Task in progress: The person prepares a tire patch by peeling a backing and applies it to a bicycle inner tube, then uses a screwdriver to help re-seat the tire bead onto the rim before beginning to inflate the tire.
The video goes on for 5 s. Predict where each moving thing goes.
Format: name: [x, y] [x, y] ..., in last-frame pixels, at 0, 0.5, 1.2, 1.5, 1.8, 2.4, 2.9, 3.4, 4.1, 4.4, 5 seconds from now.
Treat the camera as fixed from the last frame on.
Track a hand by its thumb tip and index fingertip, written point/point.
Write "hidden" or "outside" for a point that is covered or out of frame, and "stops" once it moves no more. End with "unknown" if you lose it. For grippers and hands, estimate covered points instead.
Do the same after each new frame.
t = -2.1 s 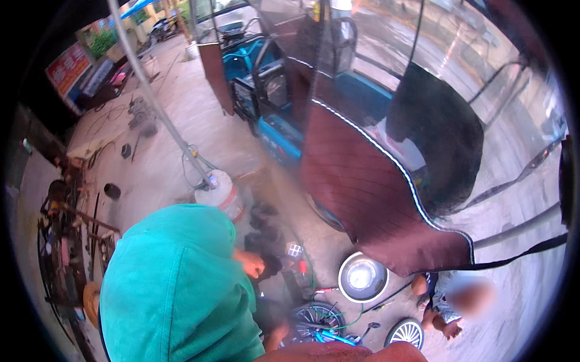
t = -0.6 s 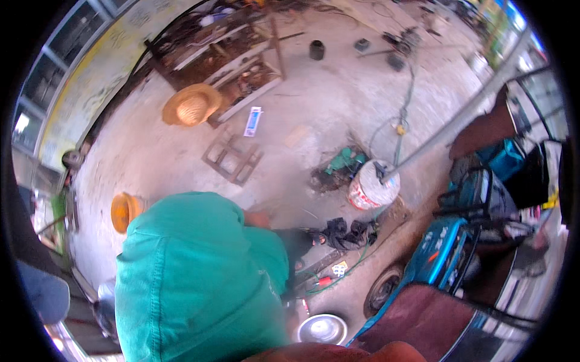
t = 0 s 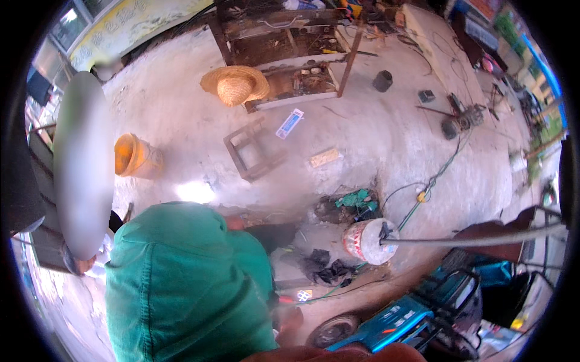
blue and white plastic bottle: [304, 5] [304, 5] [304, 5] [304, 5] [304, 5] [304, 5] [304, 5] [297, 4] outside outside hidden
left hand: [241, 232]/[239, 229] [268, 219]/[262, 220] [311, 250]/[308, 249] [313, 240]/[312, 238] [296, 214]/[298, 221] [273, 159]/[273, 168] [291, 30]/[288, 20] [288, 9]/outside outside outside [303, 42]/[299, 31]
right hand: [294, 309]/[293, 307] [330, 281]/[327, 278] [348, 246]/[344, 246] [357, 235]/[354, 236] [362, 203]/[359, 204] [366, 144]/[371, 139] [365, 130]/[370, 127] [367, 129]/[372, 130] [367, 129]/[372, 131] [365, 130]/[370, 132] [363, 139]/[367, 138]

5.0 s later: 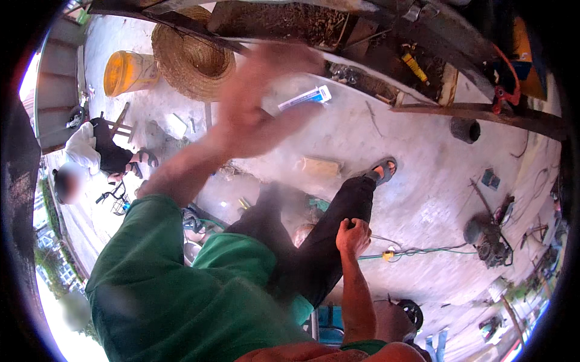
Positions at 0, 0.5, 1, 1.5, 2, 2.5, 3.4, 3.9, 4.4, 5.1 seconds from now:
blue and white cold seal string box: [305, 99] [305, 99] [305, 99] [305, 99] [305, 99] [310, 100] [317, 158] [326, 158] [308, 166] [310, 170]
left hand: [308, 103]/[312, 66] [308, 174]/[307, 167] [280, 205]/[279, 201] [260, 229]/[259, 223] [285, 137]/[283, 127] [296, 116]/[291, 97] [307, 175]/[313, 151] [305, 183]/[304, 178] [295, 180]/[298, 172] [317, 171]/[317, 161]
right hand: [347, 221]/[355, 221] [341, 224]/[349, 223] [342, 225]/[348, 225] [338, 228]/[345, 227] [290, 173]/[293, 172] [301, 169]/[304, 168] [304, 169]/[320, 150] [325, 161]/[325, 153] [304, 170]/[301, 164] [306, 172]/[307, 168]

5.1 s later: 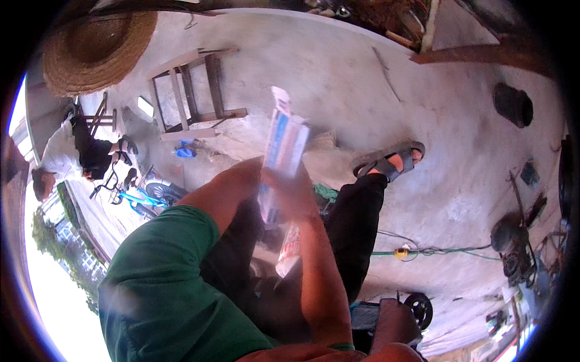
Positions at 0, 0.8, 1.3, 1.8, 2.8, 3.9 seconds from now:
blue and white cold seal string box: [283, 158] [338, 156] [335, 143] [331, 143] [296, 129] [208, 100]
clear bag of tan seal strips: hidden [245, 189] [254, 215] [250, 218] [245, 177] hidden
left hand: [309, 150]/[308, 137] [241, 200]/[259, 174] [248, 216]/[268, 194] [247, 225]/[268, 206] [241, 151]/[250, 153] [184, 145]/[199, 126]
right hand: [262, 170]/[270, 158] [386, 151]/[358, 129] [377, 145]/[345, 119] [378, 147]/[338, 117] [313, 130]/[297, 120] [288, 147]/[280, 131]

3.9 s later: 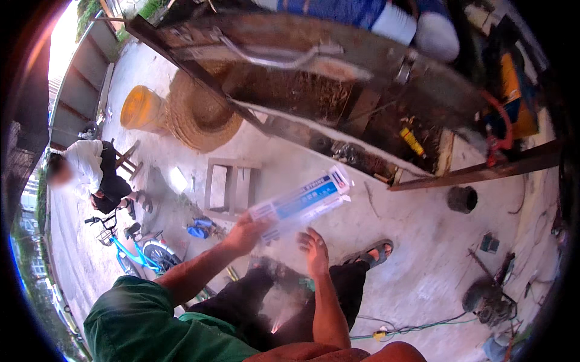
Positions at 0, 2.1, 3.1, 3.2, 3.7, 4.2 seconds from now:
blue and white cold seal string box: [301, 203] [275, 85] [275, 85] hidden hidden hidden
left hand: [268, 222]/[273, 214] [226, 335]/[229, 335] [237, 342]/[240, 338] [225, 337]/[229, 335] [214, 342]/[222, 342] [206, 335]/[214, 335]
right hand: [316, 238]/[309, 229] [299, 318]/[304, 320] [253, 301]/[259, 296] [229, 291]/[235, 289] [187, 277]/[191, 272] [180, 261]/[188, 262]

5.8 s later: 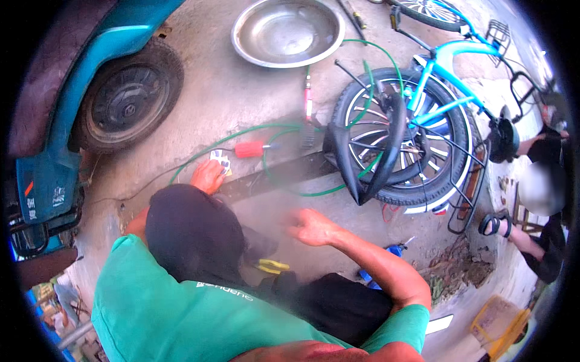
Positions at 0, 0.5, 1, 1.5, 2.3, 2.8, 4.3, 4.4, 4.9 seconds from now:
foil sheet of tire patches: [220, 162] [265, 156] [294, 169] [298, 182] [299, 169] [292, 169] [215, 171] stops
left hand: [222, 177]/[223, 168] [270, 134]/[272, 138] [300, 149]/[302, 150] [303, 183]/[302, 179] [307, 173]/[313, 165] [296, 176]/[297, 169] [316, 147]/[316, 149] stops
right hand: [286, 229]/[284, 221] [296, 185]/[294, 168] [309, 186]/[309, 188] [305, 189]/[306, 195] [308, 185]/[308, 185] [304, 185]/[306, 190] [334, 163]/[322, 162] [330, 165]/[322, 165] [329, 167]/[324, 166]

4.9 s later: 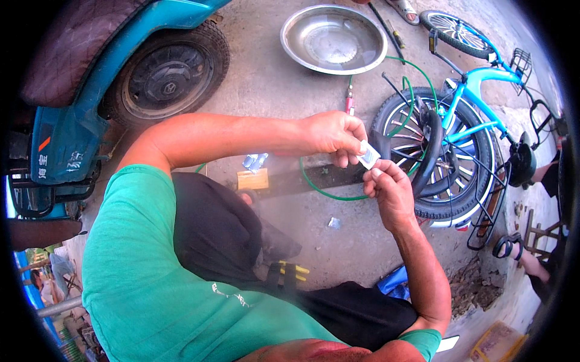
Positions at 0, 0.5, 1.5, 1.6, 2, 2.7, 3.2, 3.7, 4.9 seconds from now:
small square tire patch: [368, 157] [372, 158] [372, 162] [373, 161] [374, 160] [374, 160] [381, 162] [379, 166] [376, 123]
left hand: [364, 151]/[361, 150] [368, 154]/[364, 152] [366, 164]/[367, 160] [367, 163]/[367, 161] [368, 161]/[367, 159] [370, 150]/[366, 150] [376, 160]/[373, 158] [374, 165]/[374, 161] [376, 113]/[373, 116]
right hand: [374, 169]/[369, 168] [373, 171]/[370, 170] [372, 166]/[368, 167] [373, 166]/[369, 167] [371, 164]/[367, 166] [372, 172]/[369, 175] [382, 168]/[375, 166] [382, 169]/[373, 170] [360, 207]/[365, 207]

